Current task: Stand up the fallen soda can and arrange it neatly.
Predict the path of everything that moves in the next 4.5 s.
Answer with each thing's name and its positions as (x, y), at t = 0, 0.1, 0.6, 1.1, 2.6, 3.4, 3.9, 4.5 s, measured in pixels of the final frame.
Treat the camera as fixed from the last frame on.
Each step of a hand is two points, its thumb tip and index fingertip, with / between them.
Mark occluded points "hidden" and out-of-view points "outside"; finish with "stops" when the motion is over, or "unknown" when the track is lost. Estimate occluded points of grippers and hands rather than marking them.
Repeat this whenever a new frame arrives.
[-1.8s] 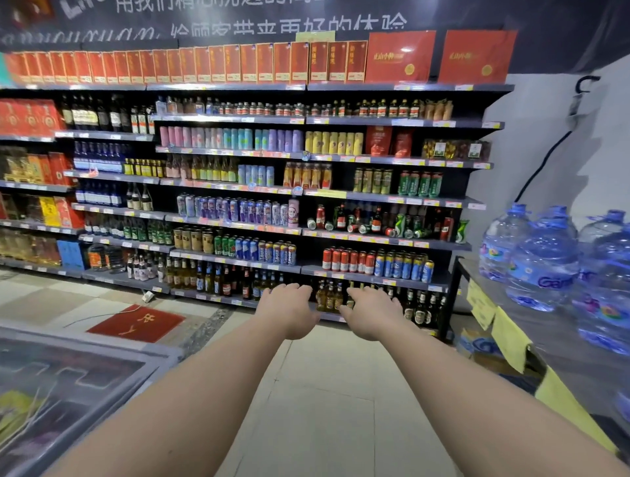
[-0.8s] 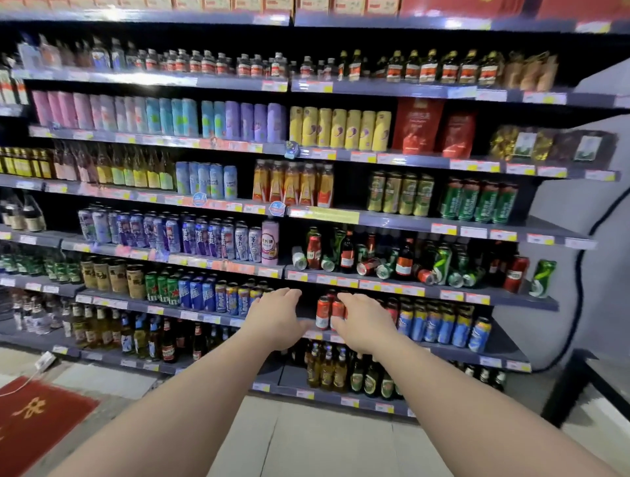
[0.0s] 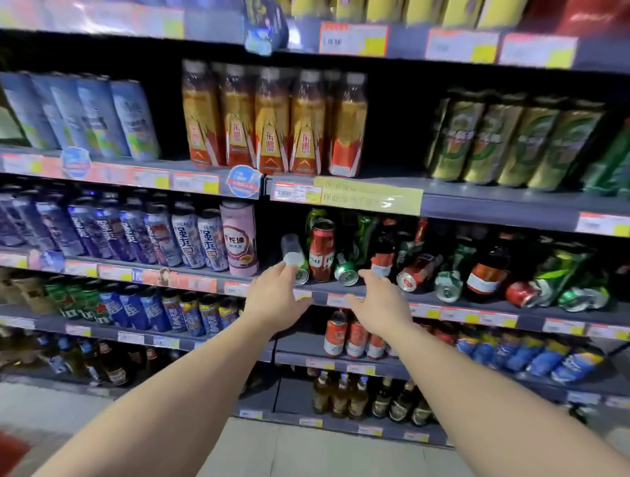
tall red can: (418, 272) (418, 272) (418, 272) (418, 272) (418, 272) (421, 273) (426, 254) (421, 264)
short green can: (450, 280) (450, 280) (450, 280) (450, 280) (450, 280) (447, 279) (466, 275) (453, 273)
left hand: (312, 295)/(294, 264) (311, 282)/(294, 255) (313, 277)/(288, 252) (304, 253)/(279, 237) (373, 280)/(353, 269) (424, 290)/(397, 275) (444, 259)/(424, 247) (430, 286)/(418, 271)
right hand: (349, 290)/(360, 267) (348, 278)/(361, 257) (330, 273)/(359, 262) (338, 257)/(358, 250) (427, 286)/(456, 290) (433, 274)/(452, 299) (451, 276)/(467, 271) (444, 280)/(466, 274)

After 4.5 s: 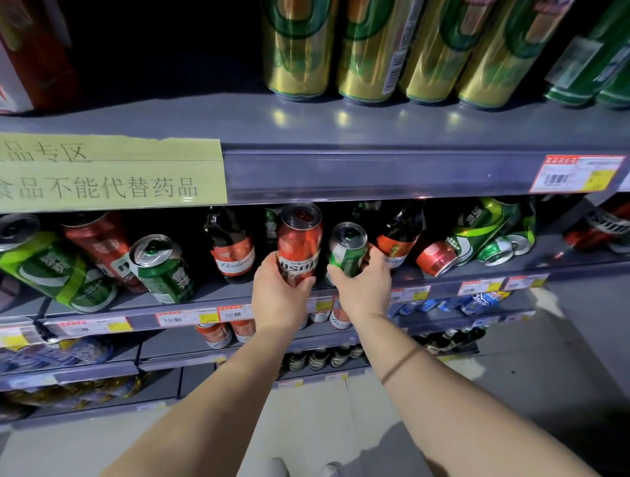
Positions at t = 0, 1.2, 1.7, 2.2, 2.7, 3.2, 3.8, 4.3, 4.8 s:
tall red can: (437, 258) (459, 254) (433, 230) (441, 236) stops
short green can: (495, 251) (495, 251) (498, 249) (486, 246) (503, 245) (500, 239) (507, 241) stops
tall green can: (522, 236) (522, 236) (522, 236) (522, 236) (522, 236) (520, 226) (580, 227) (550, 228) (554, 223)
left hand: (313, 276)/(295, 255) (440, 280)/(425, 242) (462, 251)/(437, 248) (460, 266)/(457, 262) (517, 263)/(493, 244) (515, 256)/(487, 243) (532, 264)/(495, 247) (568, 270)/(530, 238) (558, 260)/(544, 233)
right hand: (333, 263)/(367, 245) (457, 265)/(475, 258) (499, 248)/(511, 239) (488, 252)/(511, 245) (540, 233)/(534, 223) (528, 248)/(509, 216) (576, 219)/(583, 215) (552, 254)/(556, 238) (556, 253)/(559, 238)

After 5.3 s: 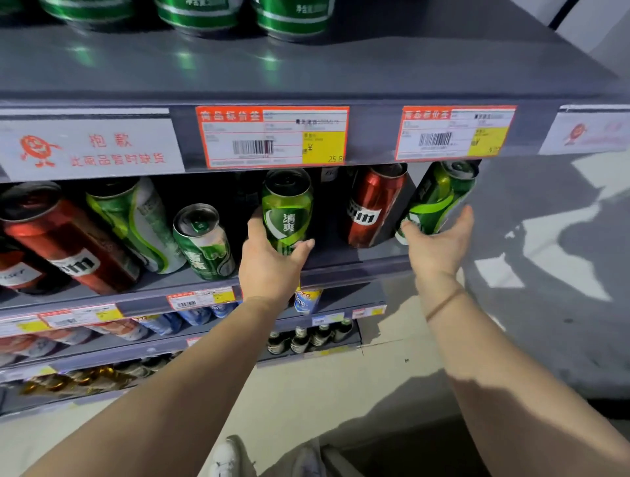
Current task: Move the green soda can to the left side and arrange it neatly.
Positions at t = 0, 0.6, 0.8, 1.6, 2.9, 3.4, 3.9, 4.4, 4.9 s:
tall green can: (286, 209) (261, 237) (134, 292) outside outside outside outside stops
tall green can: (438, 200) (417, 263) (252, 303) outside outside outside outside outside outside
left hand: (313, 238)/(277, 228) (301, 271)/(253, 232) (194, 337)/(137, 290) outside outside outside outside outside outside
right hand: (402, 221)/(457, 207) (367, 272)/(401, 264) (222, 330)/(251, 316) outside outside outside outside outside outside

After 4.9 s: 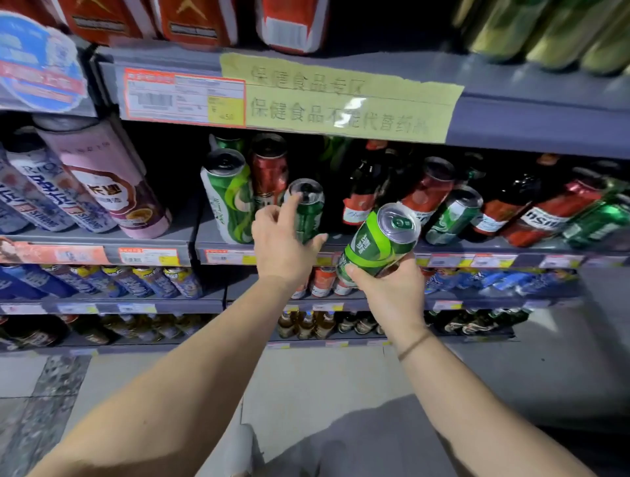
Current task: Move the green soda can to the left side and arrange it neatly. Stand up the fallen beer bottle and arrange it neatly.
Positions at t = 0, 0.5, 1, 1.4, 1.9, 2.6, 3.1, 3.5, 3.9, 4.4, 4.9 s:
short green can: (306, 208) (306, 208) (315, 199) (281, 227) (222, 239) (233, 245) (272, 240) (334, 234) (608, 279) outside outside
tall green can: (380, 242) (381, 234) (391, 240) (355, 211) (310, 187) (317, 181) (317, 181) (317, 181) (317, 181) hidden hidden
brown beer bottle with red label: (363, 189) (363, 189) (363, 189) (363, 189) (363, 189) (363, 189) (365, 189) (439, 225) outside outside outside
left hand: (322, 232)/(297, 193) (321, 217)/(286, 194) (334, 211)/(295, 201) (304, 245)/(266, 216) (247, 262)/(220, 222) (255, 265)/(232, 229) (292, 260)/(270, 222) (350, 260)/(329, 215) (617, 308)/(601, 259) outside outside
right hand: (348, 265)/(373, 248) (351, 261)/(376, 242) (361, 262)/(385, 242) (329, 236)/(353, 220) (286, 205)/(318, 206) (316, 212)/(329, 220) (337, 197)/(371, 191) (384, 237)/(429, 219) outside outside outside

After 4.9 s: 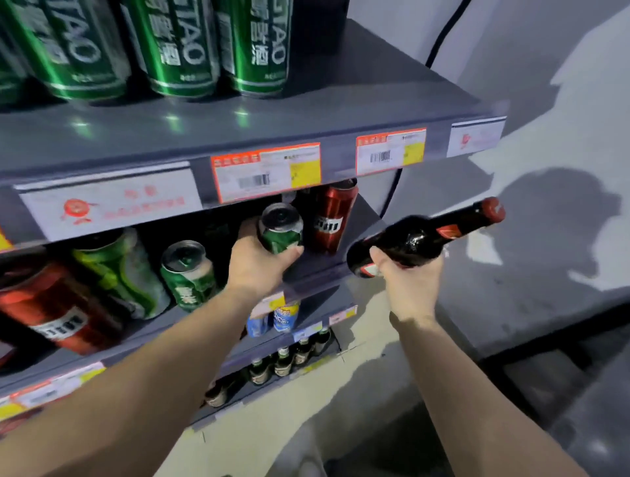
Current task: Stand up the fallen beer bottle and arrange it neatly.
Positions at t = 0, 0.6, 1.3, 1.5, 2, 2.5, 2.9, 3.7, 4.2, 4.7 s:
short green can: (281, 229) (283, 211) (286, 212) (286, 212) (286, 212) (286, 212) (259, 220) (245, 223) (245, 223) hidden
short green can: (189, 275) (189, 275) (189, 275) (189, 275) (189, 275) (189, 275) (189, 275) (215, 239) (222, 237) (222, 237)
brown beer bottle with red label: (413, 241) (409, 210) (385, 204) (381, 203) (347, 203) stops
tall red can: (332, 216) (332, 216) (336, 195) (341, 195) (319, 237) (254, 283) (207, 310) (89, 352) (18, 406) outside
tall green can: (120, 273) (120, 273) (120, 273) (120, 273) (120, 273) (120, 273) (120, 273) (120, 273) (125, 262) (146, 273)
left hand: (300, 248)/(278, 235) (303, 226)/(265, 210) (359, 207)/(329, 207) (359, 212)/(324, 194) (342, 265)/(310, 222) (286, 302)/(247, 259) (243, 327)/(201, 283) (132, 367)/(95, 316) (77, 408)/(18, 370) (2, 443)/outside
right hand: (373, 252)/(408, 237) (377, 223)/(404, 211) (364, 224)/(387, 203) (360, 224)/(381, 203) (330, 218)/(347, 198) (288, 238)/(303, 215) (254, 245)/(270, 223) (205, 266)/(240, 255) (114, 304)/(162, 269) (120, 304)/(149, 289)

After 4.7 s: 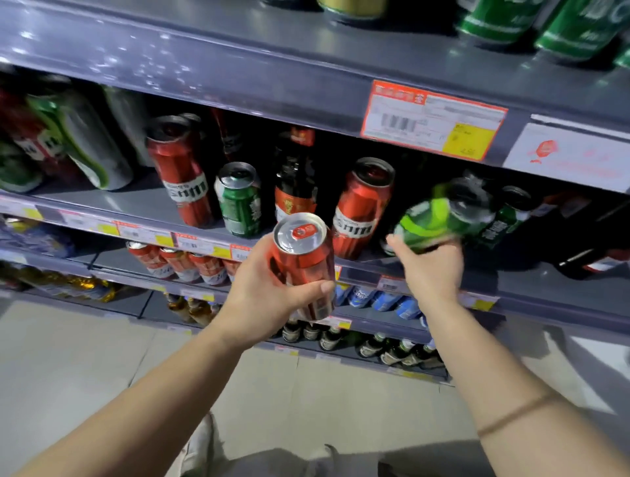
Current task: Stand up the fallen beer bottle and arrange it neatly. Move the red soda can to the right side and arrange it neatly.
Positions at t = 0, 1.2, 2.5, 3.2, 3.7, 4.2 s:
tall red can: (303, 264) (138, 156) (131, 156) stops
tall green can: (440, 220) (195, 224) outside (48, 138) (62, 139) (57, 154)
tall red can: (34, 133) (34, 133) (44, 130) (79, 209) (152, 244) (281, 257)
left hand: (327, 287)/(305, 241) (157, 173)/(141, 157) outside (34, 157)/(9, 139) (52, 161)/(24, 155) (230, 219)/(217, 161)
right hand: (390, 233)/(411, 233) (147, 251)/(159, 248) outside/(12, 89) outside/(32, 142) (84, 238)/(139, 194) (237, 251)/(291, 206)

